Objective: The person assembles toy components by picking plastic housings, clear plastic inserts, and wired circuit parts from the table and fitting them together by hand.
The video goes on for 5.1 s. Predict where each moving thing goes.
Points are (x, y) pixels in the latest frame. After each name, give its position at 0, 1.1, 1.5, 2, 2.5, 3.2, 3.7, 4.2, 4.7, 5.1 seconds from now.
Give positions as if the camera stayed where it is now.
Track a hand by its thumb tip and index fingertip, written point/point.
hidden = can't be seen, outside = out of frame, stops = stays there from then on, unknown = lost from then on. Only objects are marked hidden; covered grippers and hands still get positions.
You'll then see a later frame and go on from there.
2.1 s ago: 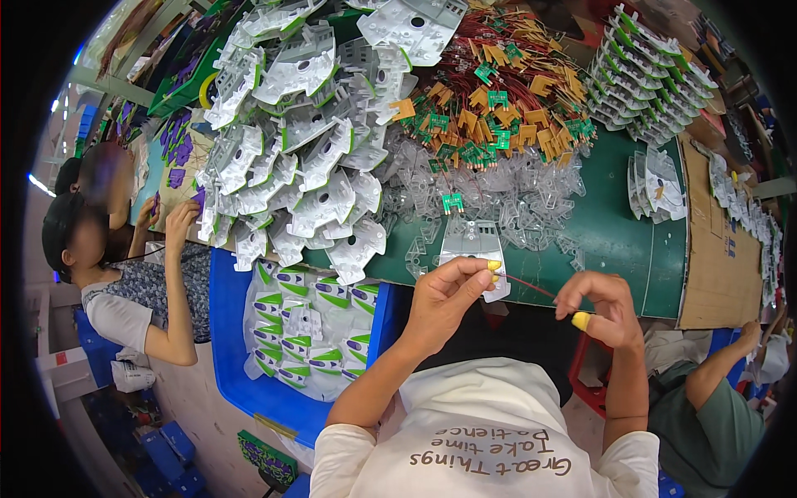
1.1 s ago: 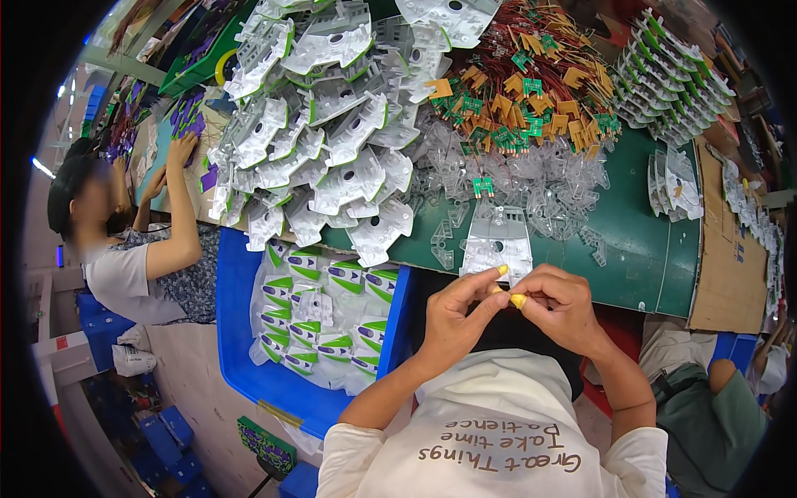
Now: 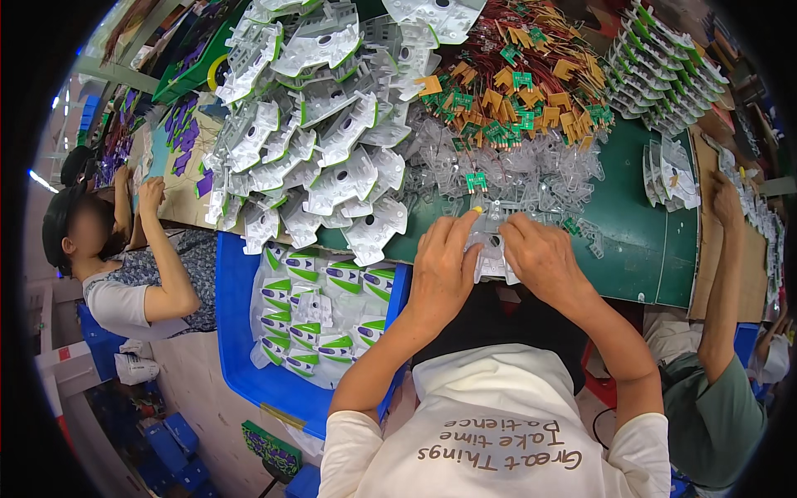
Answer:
white and grey plastic housing: (493, 245) (520, 270) (524, 275) (526, 272) (531, 272) (535, 271) (683, 194) (688, 173) stops
circuit board with red wires: hidden hidden hidden hidden hidden (526, 281) (676, 198) (683, 169) (692, 171) (685, 172)
clear plastic insert: hidden (462, 222) (512, 249) (519, 247) (529, 243) hidden hidden hidden hidden hidden
left hand: (475, 251)/(473, 216) (475, 256)/(476, 237) (501, 280)/(518, 261) (506, 276)/(516, 260) (509, 276)/(543, 242) (506, 274)/(540, 235) (523, 282)/(532, 263) (547, 331)/(553, 316) (528, 343)/(533, 329) (534, 341)/(538, 326)
right hand: (512, 245)/(507, 232) (547, 276)/(540, 261) (545, 277)/(537, 260) (549, 267)/(552, 259) (551, 290)/(552, 268) (571, 293)/(570, 281) (686, 228)/(691, 221) (698, 210)/(695, 198) (691, 205)/(683, 202) (708, 217)/(702, 207)

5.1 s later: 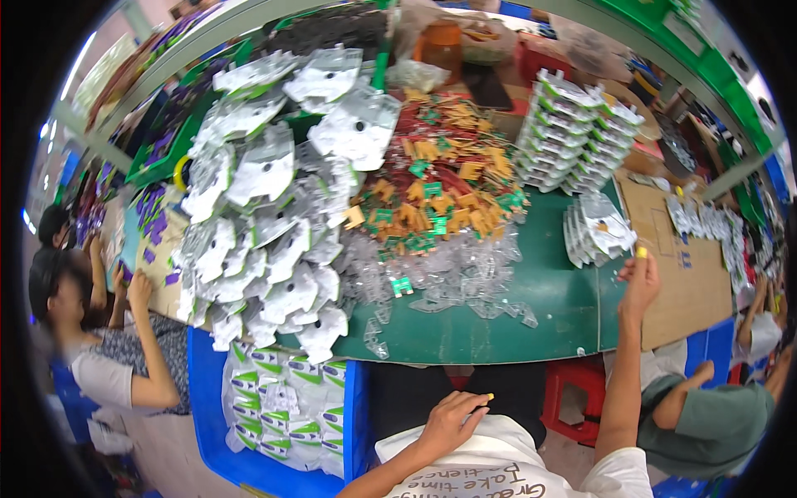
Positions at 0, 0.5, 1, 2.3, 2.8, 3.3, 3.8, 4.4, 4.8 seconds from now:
white and grey plastic housing: hidden hidden hidden hidden hidden hidden hidden (370, 296) (437, 348)
circuit board with red wires: (401, 286) (401, 286) (409, 272) (468, 349) (450, 342) (436, 346) (452, 314) (490, 325) hidden
left hand: (483, 410)/(484, 396) (480, 414)/(480, 399) (423, 374)/(417, 361) (452, 341)/(449, 323) (446, 342)/(439, 328) (437, 352)/(435, 333) (296, 235)/(275, 206) (358, 333)/(365, 331) (436, 383)/(439, 367)
right hand: (641, 253)/(634, 246) (418, 275)/(417, 267) (429, 277)/(427, 270) (494, 374)/(482, 347) (464, 348)/(460, 341) (444, 351)/(438, 345) (460, 316)/(461, 311) (500, 332)/(501, 328) (461, 355)/(461, 348)

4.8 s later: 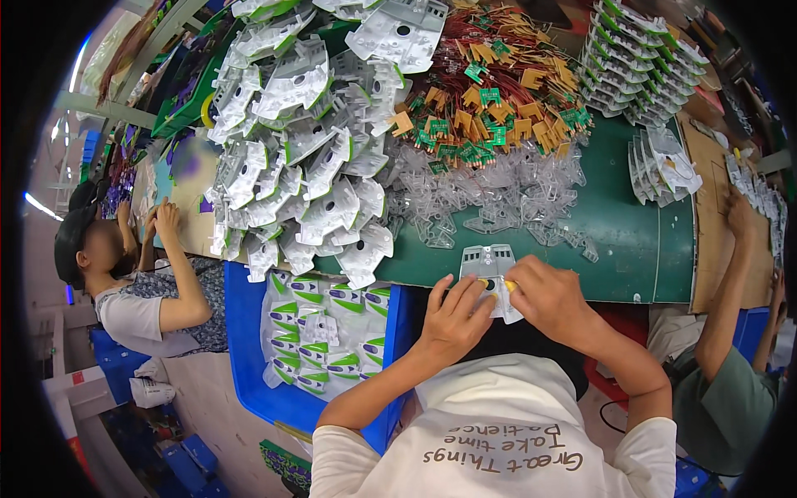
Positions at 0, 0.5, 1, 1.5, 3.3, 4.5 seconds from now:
white and grey plastic housing: (491, 279) (489, 293) (511, 287) (512, 289) (528, 285) (681, 157)
clear plastic insert: (437, 235) (436, 242) (490, 267) (508, 263) hidden hidden
left hand: (485, 318)/(491, 301) (441, 269)/(450, 252) (461, 297)/(474, 273) (490, 297)/(504, 276) (495, 277)/(516, 248) (497, 272)/(504, 265)
right hand: (517, 289)/(517, 280) (519, 297)/(510, 283) (536, 291)/(525, 274) (533, 288)/(527, 274) (557, 300)/(560, 286) (553, 121)/(550, 112)

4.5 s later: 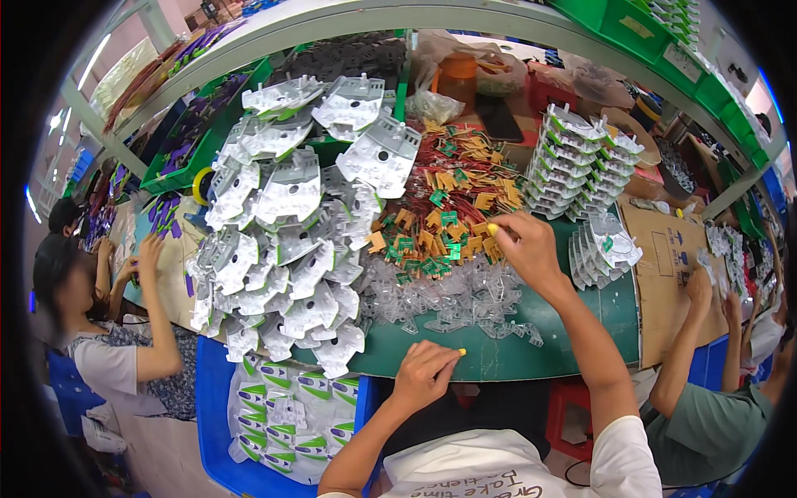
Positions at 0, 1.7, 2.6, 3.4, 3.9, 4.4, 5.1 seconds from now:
white and grey plastic housing: (309, 311) (309, 311) (309, 311) (309, 311) (309, 311) (312, 313) (426, 375)
circuit board with red wires: hidden (480, 324) (469, 338) (465, 346) (458, 361) (458, 342) (479, 347)
left hand: (453, 361)/(458, 354) (459, 338)/(457, 329) (459, 347)/(458, 328) (459, 354)/(455, 333) (453, 368)/(452, 349) (321, 332)/(315, 312) (428, 405)/(433, 399)
right hand: (499, 230)/(496, 222) (505, 332)/(497, 325) (488, 346)/(479, 331) (482, 353)/(473, 338) (462, 365)/(459, 359) (470, 344)/(469, 339) (491, 350)/(490, 345)

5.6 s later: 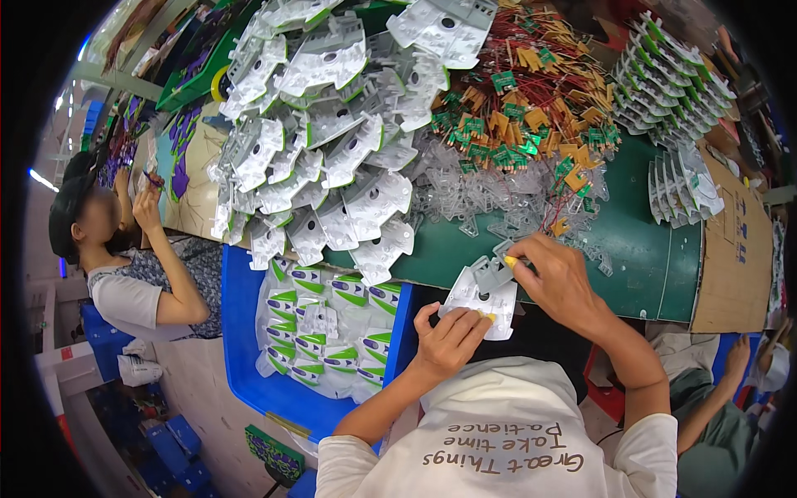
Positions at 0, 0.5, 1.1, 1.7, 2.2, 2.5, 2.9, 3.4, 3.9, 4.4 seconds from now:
white and grey plastic housing: (483, 295) (487, 292) (487, 290) (488, 289) (493, 292) (495, 292) (499, 290) (502, 291) (506, 292) (517, 296)
circuit board with red wires: (502, 259) (501, 263) (504, 272) hidden hidden hidden hidden hidden (502, 300) (503, 296)
clear plastic insert: (468, 225) (468, 225) (468, 225) (467, 226) (479, 263) (491, 266) (503, 264) hidden hidden hidden
left hand: (478, 326)/(485, 322) (491, 325)/(499, 313) (493, 324)/(500, 314) (476, 245)/(468, 232) (462, 287)/(467, 268) (473, 300)/(490, 279) (485, 295)/(495, 275) (486, 289)/(516, 256) (487, 289)/(509, 250) (483, 283)/(503, 253)
right hand: (520, 264)/(520, 258) (517, 274)/(516, 265) (519, 281)/(522, 270) (509, 293)/(507, 282) (519, 297)/(508, 282) (518, 293)/(510, 280) (523, 287)/(523, 274) (535, 298)/(531, 282) (516, 330)/(512, 321) (538, 308)/(543, 296)

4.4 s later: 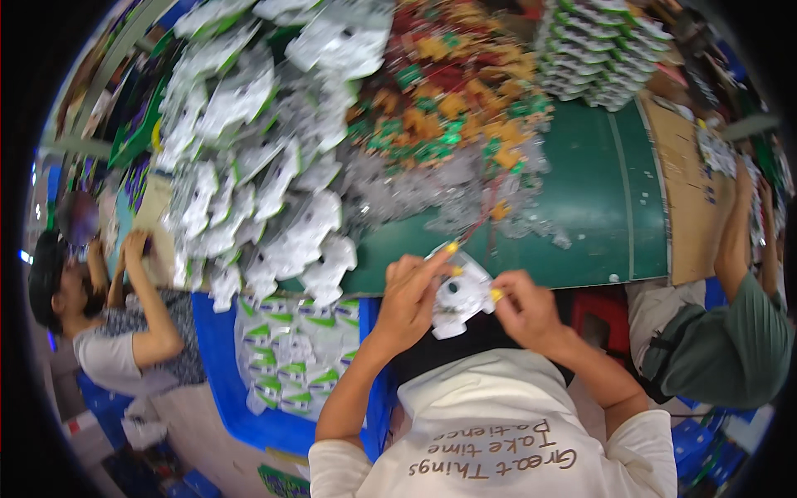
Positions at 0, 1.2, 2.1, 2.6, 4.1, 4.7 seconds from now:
white and grey plastic housing: (458, 291) (628, 184) stops
circuit board with red wires: hidden (489, 221) (520, 177) (445, 219) (437, 269) (447, 244)
left hand: (434, 283)/(447, 250) (432, 278)/(452, 255) (437, 268)/(437, 248) (457, 281)/(458, 264) (436, 279)/(425, 260) (336, 258)/(326, 235)
right hand: (498, 297)/(499, 284) (511, 221)/(508, 213) (560, 164)/(559, 142) (456, 199)/(448, 193) (447, 276)/(437, 266) (459, 236)/(458, 230)

